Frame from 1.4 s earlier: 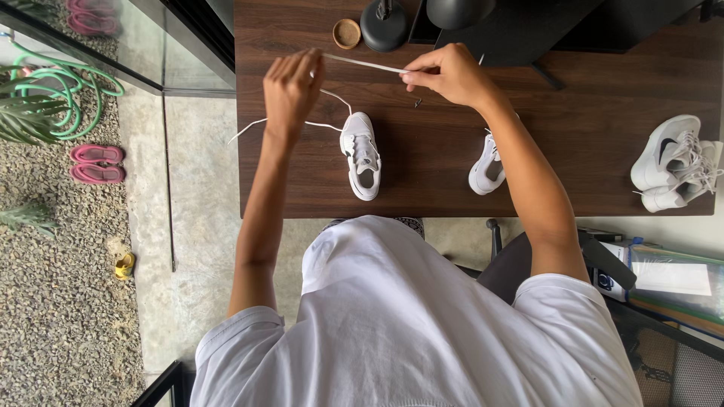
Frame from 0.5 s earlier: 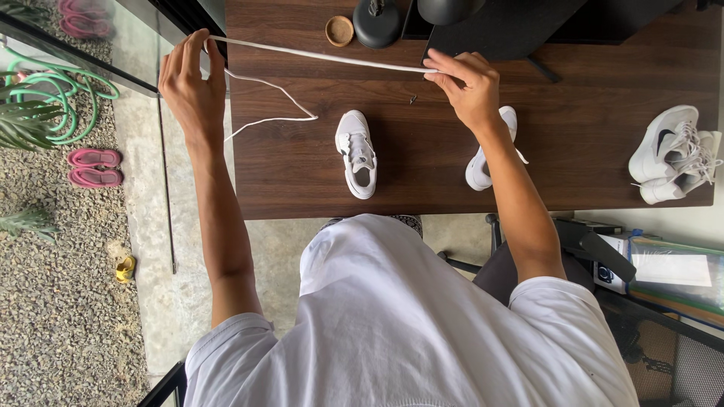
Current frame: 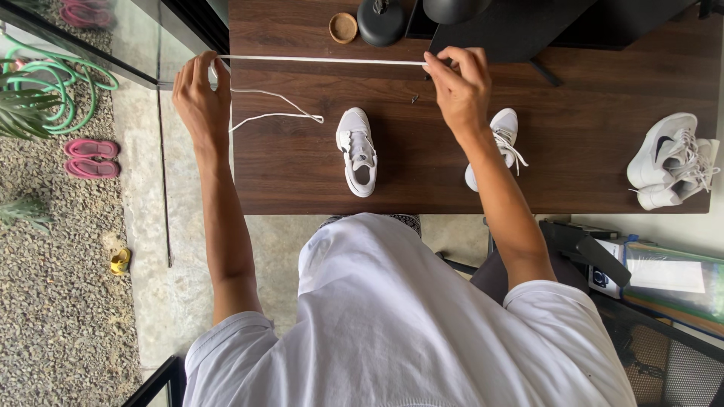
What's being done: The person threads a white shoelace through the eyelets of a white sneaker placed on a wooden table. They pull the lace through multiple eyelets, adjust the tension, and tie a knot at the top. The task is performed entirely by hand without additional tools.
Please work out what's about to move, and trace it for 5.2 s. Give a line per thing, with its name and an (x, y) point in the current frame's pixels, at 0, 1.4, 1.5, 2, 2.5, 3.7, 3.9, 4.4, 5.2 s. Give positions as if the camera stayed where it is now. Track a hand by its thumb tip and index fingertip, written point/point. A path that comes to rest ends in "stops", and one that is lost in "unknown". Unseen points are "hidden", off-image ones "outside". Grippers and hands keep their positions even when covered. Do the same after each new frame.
white shoelace: (240, 90) (293, 106) stops
left hand: (210, 60)/(214, 57) (365, 133)/(356, 133) stops
right hand: (423, 66)/(424, 55) (361, 107)/(364, 106) (361, 110)/(363, 107) (363, 115)/(365, 114) (363, 118)/(366, 117) (364, 132)/(365, 122) (364, 129)/(363, 120) (366, 137)/(365, 124) (371, 136)/(362, 124)

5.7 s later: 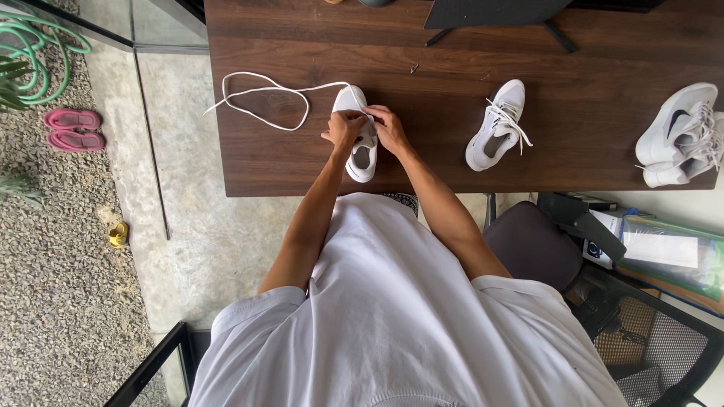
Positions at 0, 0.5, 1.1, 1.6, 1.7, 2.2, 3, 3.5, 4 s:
white shoelace: (287, 89) (288, 88) (290, 88) (288, 88) (290, 88) (304, 87) (325, 77) (331, 83) (335, 87)
white sneaker with black logo: (358, 133) (359, 133) (358, 134) (358, 135) (359, 135) (356, 132) (373, 120) (378, 121) (381, 122)
left hand: (365, 116)/(361, 115) (363, 117)/(362, 110) (369, 116)/(362, 115) (360, 120)/(357, 120) (358, 123)/(355, 120) (323, 164)/(324, 166) (298, 204)/(294, 209) (296, 215)/(294, 215) (286, 213)/(286, 206)
right hand: (375, 123)/(361, 107) (374, 122)/(360, 108) (374, 122)/(362, 109) (371, 119)/(367, 109) (372, 119)/(368, 109) (370, 117)/(368, 106) (389, 105)/(386, 95) (394, 105)/(391, 95) (396, 104)/(393, 94)

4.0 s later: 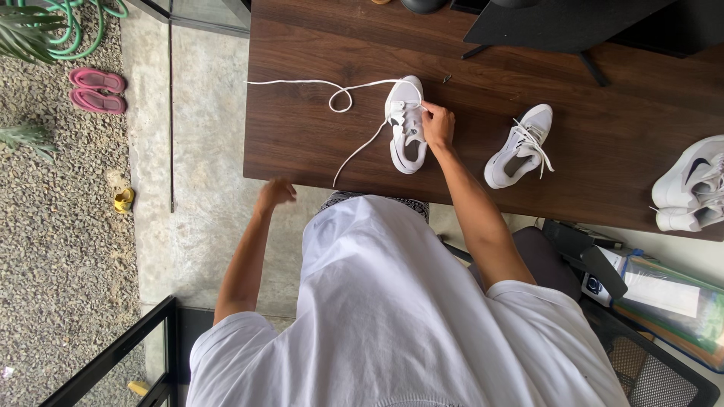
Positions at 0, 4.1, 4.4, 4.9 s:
white shoelace: (368, 84) (431, 28) stops
left hand: (298, 200)/(299, 193) (393, 98)/(388, 95) (394, 99)/(390, 98) (391, 101)/(386, 102)
right hand: (424, 109)/(423, 99) (443, 10)/(435, 27) (431, 17)/(432, 32) (429, 22)/(427, 31)

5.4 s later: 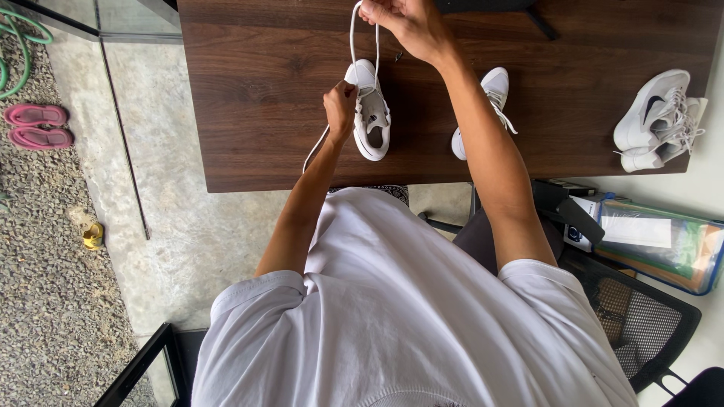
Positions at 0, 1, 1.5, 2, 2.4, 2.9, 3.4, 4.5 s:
white shoelace: (362, 9) (367, 11) (412, 31) stops
right hand: (364, 6)/(365, 13) (395, 30)/(400, 17) (352, 106)/(360, 102) (356, 107)/(357, 100) (357, 99)/(360, 93) (369, 100)/(372, 95) (363, 102)/(362, 92) (362, 99)/(361, 95)

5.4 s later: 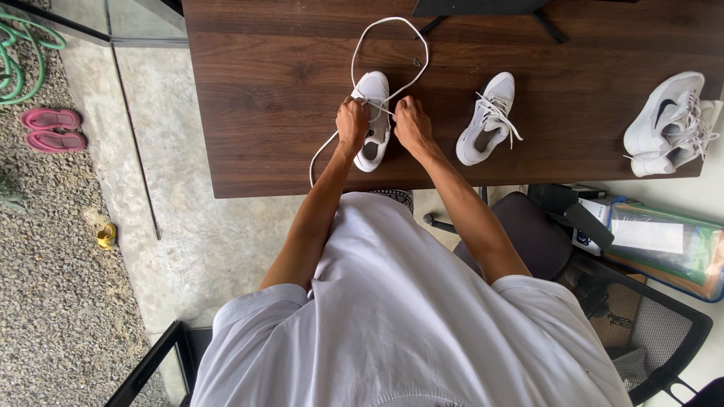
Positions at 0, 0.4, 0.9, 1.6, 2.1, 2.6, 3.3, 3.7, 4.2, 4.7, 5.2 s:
white shoelace: (425, 59) (403, 89) (390, 115) (384, 114) (378, 113) (376, 112) (395, 111) stops
left hand: (365, 108)/(362, 109) (362, 106)/(361, 105) (364, 107)/(362, 106) (368, 65)/(364, 74) (372, 76)/(374, 71) (345, 155)/(344, 149) (324, 113)/(336, 103) (406, 61)/(409, 54) (404, 47)/(406, 37) stops
right hand: (396, 118)/(399, 113) (469, 158)/(474, 155) (529, 179)/(534, 179) (451, 156)/(458, 137) (381, 85)/(386, 80) (391, 134)/(393, 131) (488, 96)/(473, 93) (430, 50)/(427, 46) (416, 50)/(415, 38) (411, 53)/(411, 42) (405, 56)/(405, 45)

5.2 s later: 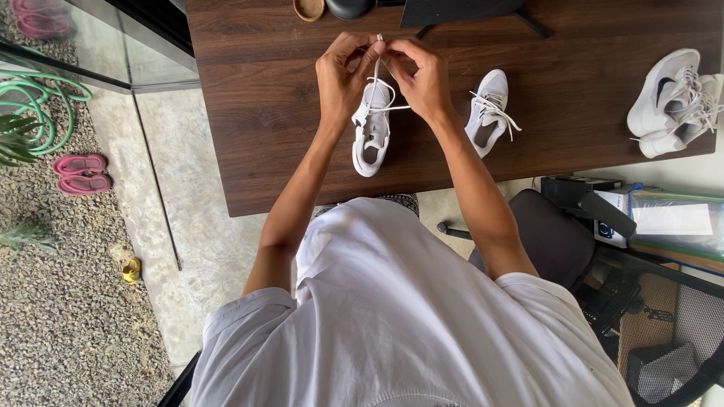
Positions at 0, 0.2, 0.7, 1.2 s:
left hand: (382, 47)/(380, 39) (383, 49)/(380, 39) (380, 52)/(373, 41) (377, 170)/(374, 161)
right hand: (384, 58)/(383, 47) (386, 51)/(384, 37) (383, 41)/(383, 35) (388, 39)/(394, 34)

